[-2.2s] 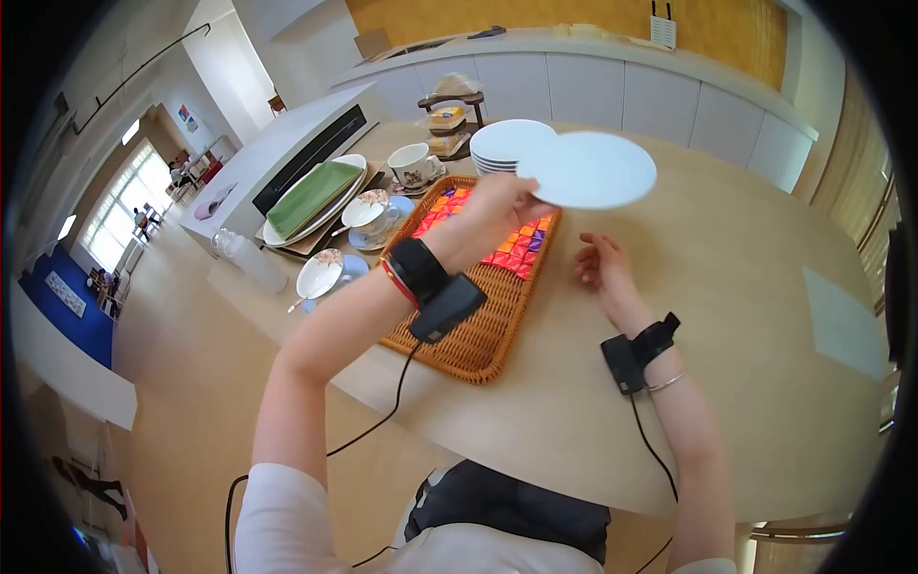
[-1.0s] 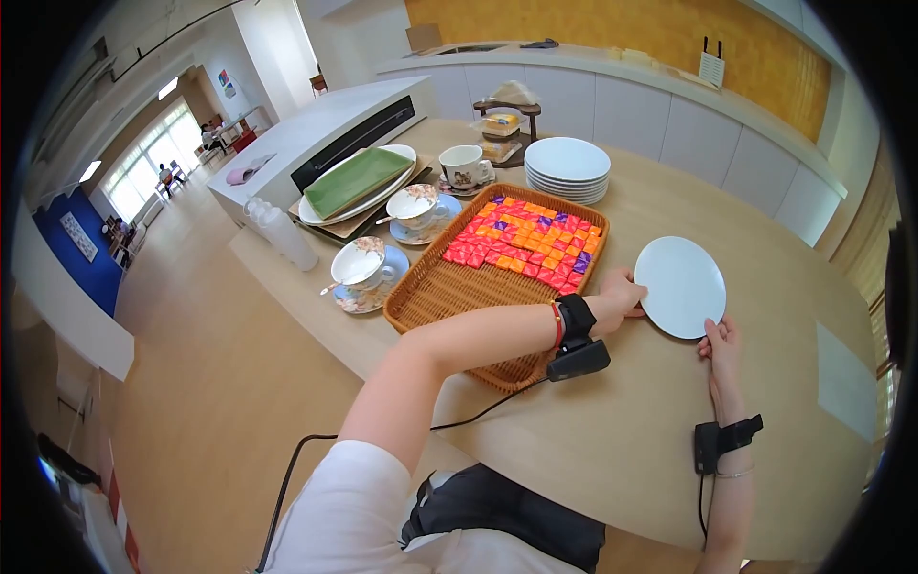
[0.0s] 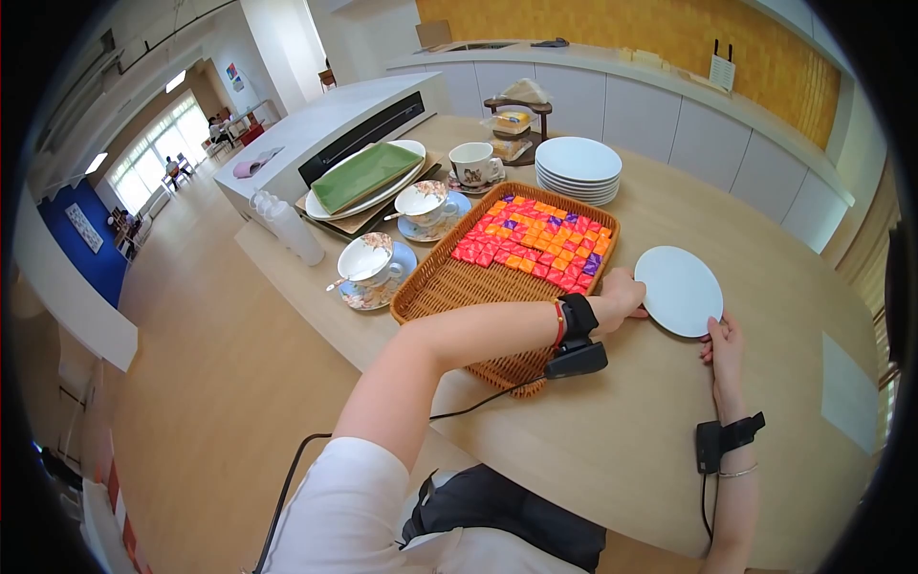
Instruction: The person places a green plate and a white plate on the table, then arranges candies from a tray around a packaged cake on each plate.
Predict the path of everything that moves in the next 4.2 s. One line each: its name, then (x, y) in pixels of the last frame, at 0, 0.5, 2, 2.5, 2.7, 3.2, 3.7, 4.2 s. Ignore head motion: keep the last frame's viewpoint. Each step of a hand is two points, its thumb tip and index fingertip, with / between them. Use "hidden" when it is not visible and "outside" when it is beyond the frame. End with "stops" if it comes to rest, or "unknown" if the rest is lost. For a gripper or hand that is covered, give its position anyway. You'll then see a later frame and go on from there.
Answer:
round white plate: (678, 291) (679, 288) (682, 232) (602, 125) (583, 124) (581, 158) (574, 154) (574, 154)
left hand: (641, 291)/(643, 287) (644, 299)/(648, 276) (559, 300)/(567, 294) (543, 144)/(543, 142) (545, 126)/(548, 125) (544, 158)/(543, 160) (484, 122)/(485, 125) (326, 202)/(325, 191)
right hand: (709, 318)/(713, 308) (713, 322)/(718, 310) (702, 261)/(699, 256) (649, 145)/(645, 145) (628, 140)/(623, 139) (616, 170)/(614, 169) (638, 185)/(643, 185) (680, 265)/(675, 260)

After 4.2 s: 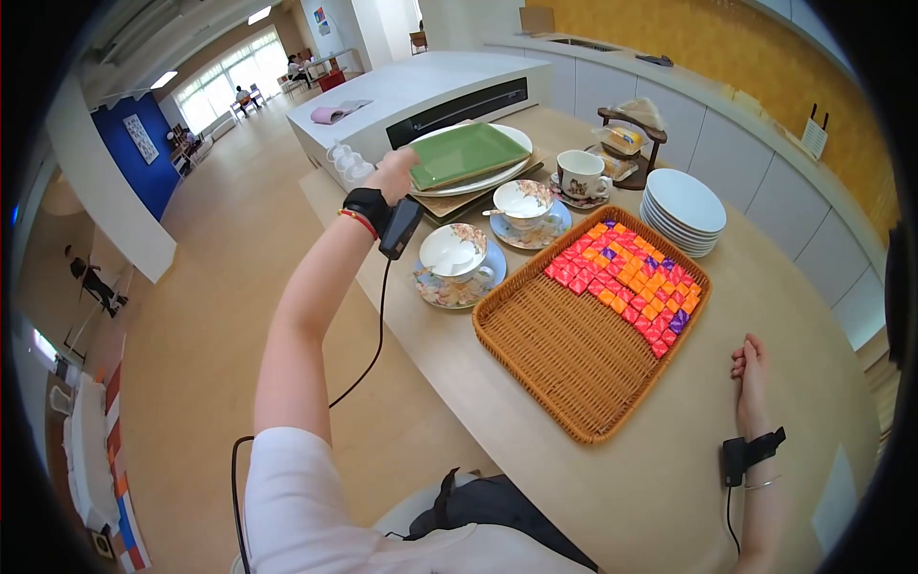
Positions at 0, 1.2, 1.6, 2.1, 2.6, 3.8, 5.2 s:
square green plate: (466, 155) (460, 152) (459, 151) (460, 152) (460, 156) (465, 136) (747, 417)
left hand: (415, 174)/(417, 162) (408, 163)/(405, 164) (419, 181)/(414, 175) (421, 163)/(423, 150) (426, 175)/(436, 163) (422, 153)/(425, 142) (718, 397)/(727, 390)
right hand: (749, 342)/(745, 334) (748, 345)/(740, 340) (749, 346)/(740, 341) (740, 276)/(733, 275) (536, 144)/(539, 150) (533, 133)/(538, 133) (778, 450)/(777, 442)

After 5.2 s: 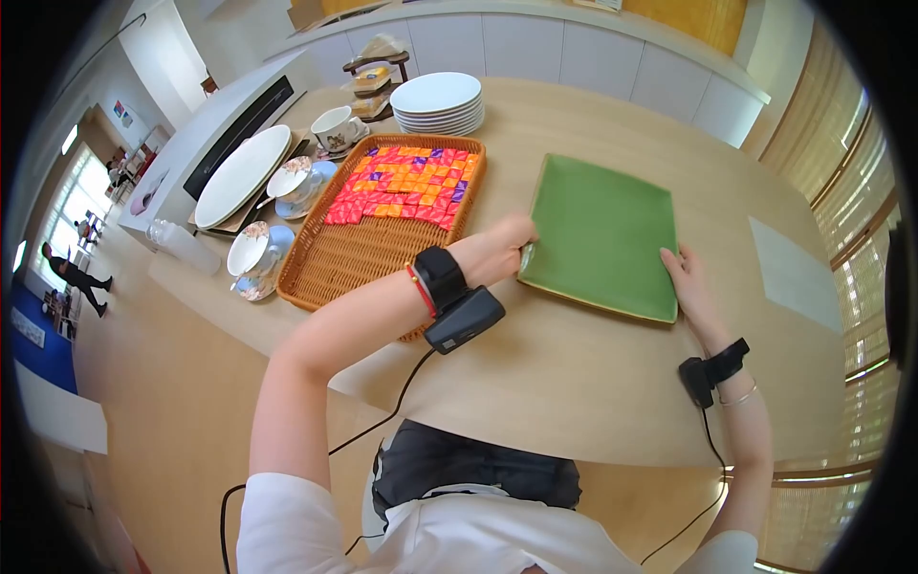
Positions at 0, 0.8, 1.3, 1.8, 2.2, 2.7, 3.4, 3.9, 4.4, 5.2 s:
square green plate: (602, 237) (583, 222) (580, 219) (572, 212) stops
left hand: (541, 232)/(553, 223) (518, 210)/(525, 209) (524, 210)/(527, 211) (475, 218)/(466, 184) (438, 307)/(449, 247) (457, 305)/(474, 248) (411, 178)/(411, 164) (412, 190)/(416, 185) (418, 213)/(422, 199) (415, 211)/(417, 200)
right hand: (664, 249)/(661, 244) (640, 229)/(647, 226) (636, 228)/(651, 205) (639, 234)/(658, 214) (643, 236)/(663, 212) (642, 232)/(655, 213) (667, 222)/(671, 212) (461, 215)/(459, 202) (443, 227)/(455, 204) (431, 222)/(430, 213)

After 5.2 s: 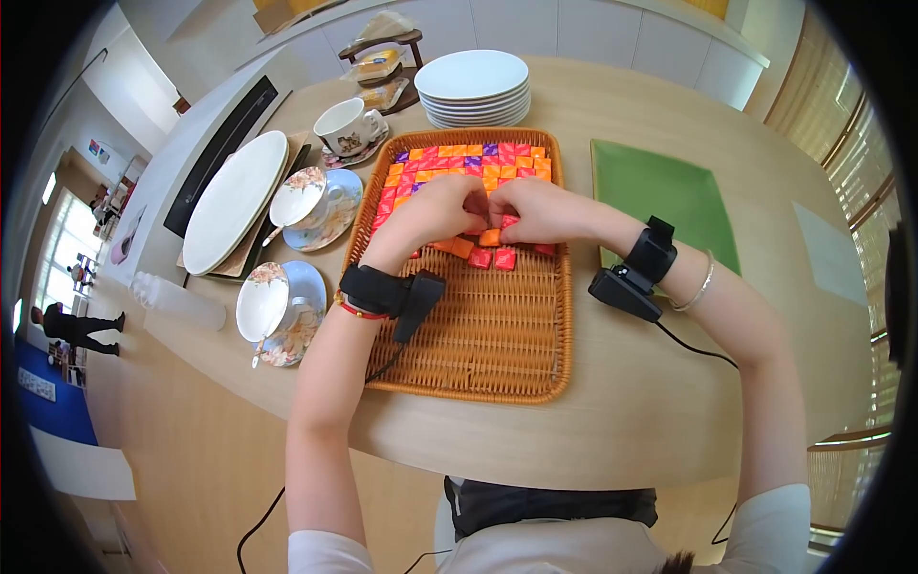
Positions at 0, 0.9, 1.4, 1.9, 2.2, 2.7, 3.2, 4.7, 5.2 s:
orange wrapped candy: (491, 238) (591, 202) (637, 187) (649, 192) (649, 192) (649, 192) (649, 192) (638, 181) (634, 174)
red wrapped candy: (509, 222) (625, 195) (675, 186) (702, 193) (700, 192) (714, 201) (695, 180) stops
red wrapped candy: hidden hidden hidden (665, 192) (661, 189) (671, 212) (674, 210) (667, 192) (656, 186)
red wrapped candy: hidden hidden (480, 215) (631, 205) (637, 212) (642, 211) (641, 211) (642, 195) (642, 195)
left hand: (480, 227)/(479, 212) (469, 213)/(468, 205) (480, 204)/(481, 202) (635, 196)/(632, 196) (631, 203)/(633, 198) (619, 221)/(627, 207) (632, 226)/(628, 204) (620, 222)/(632, 201) (616, 216)/(623, 202)
right hand: (504, 240)/(499, 227) (486, 253)/(490, 239) (633, 194)/(639, 184) (664, 197)/(651, 182) (657, 197)/(651, 190) (668, 218)/(666, 211) (673, 201)/(669, 191) (670, 202)/(666, 187) (654, 197)/(648, 180)

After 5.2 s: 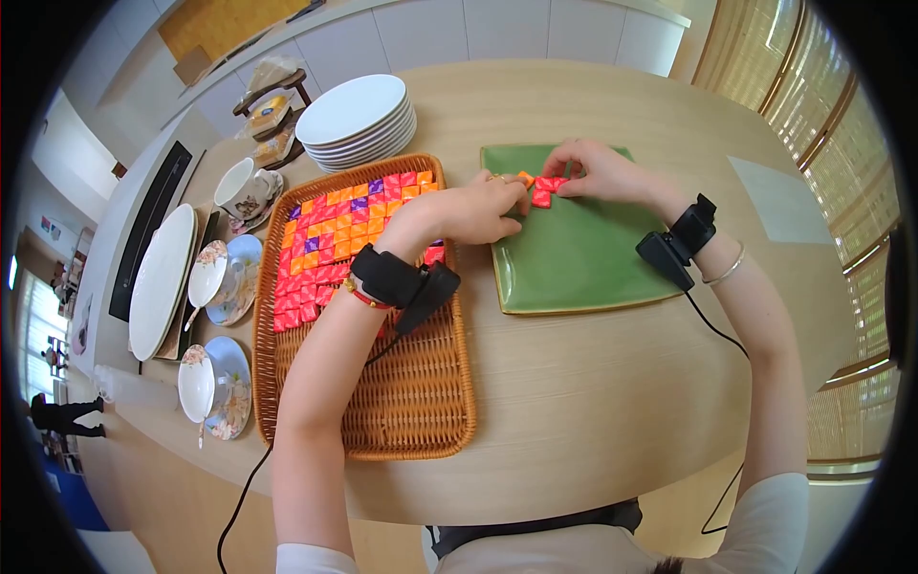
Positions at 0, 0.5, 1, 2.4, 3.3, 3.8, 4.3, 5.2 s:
red wrapped candy: (541, 198) (544, 210) (583, 187) (566, 180) stops
red wrapped candy: hidden hidden hidden hidden hidden hidden (407, 241) (427, 204)
left hand: (512, 231)/(522, 210) (503, 226)/(524, 192) (513, 225)/(522, 211) (515, 216)/(524, 198) (513, 221)/(520, 200) (503, 199)/(509, 173) (365, 250)/(368, 241) (392, 259)/(391, 238)
right hand: (557, 196)/(549, 179) (546, 218)/(550, 203) (590, 193)/(589, 181) (547, 190)/(543, 175) (574, 192)/(566, 177) (572, 181)/(568, 161) (429, 237)/(421, 227) (430, 217)/(419, 195)

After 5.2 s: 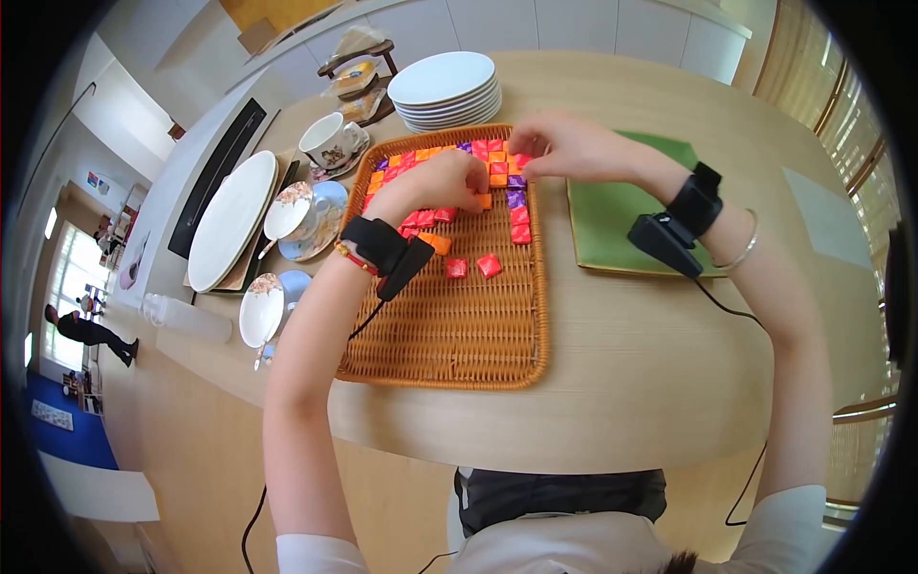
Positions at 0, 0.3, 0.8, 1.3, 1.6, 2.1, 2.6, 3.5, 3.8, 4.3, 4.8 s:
orange wrapped candy: (483, 201) (487, 186) (603, 157) stops
red wrapped candy: (521, 161) (623, 138) (619, 155) stops
red wrapped candy: (488, 265) (488, 265) (488, 265) (488, 265) (488, 265) (488, 265) (491, 265) (576, 124) (601, 138) (613, 137) (618, 130)
red wrapped candy: (521, 234) (521, 234) (521, 234) (521, 234) (521, 234) (515, 237) (551, 203) (621, 136) (653, 143) (642, 152) (630, 156)
left hand: (478, 212)/(478, 194) (482, 196)/(477, 180) (602, 164)/(591, 150) (603, 167)/(594, 153) (586, 131)/(568, 115) (491, 172)/(485, 163) (479, 258)/(473, 232) (586, 136)/(565, 122) (611, 149)/(598, 133) (617, 146)/(606, 134) (625, 139)/(612, 131)
right hand: (523, 172)/(513, 153) (621, 146)/(615, 131) (618, 161)/(617, 148) (614, 165)/(606, 147) (623, 150)/(617, 123) (523, 237)/(527, 229) (522, 239)/(523, 234) (619, 147)/(615, 131) (650, 147)/(650, 135) (646, 161)/(641, 146) (633, 166)/(627, 152)

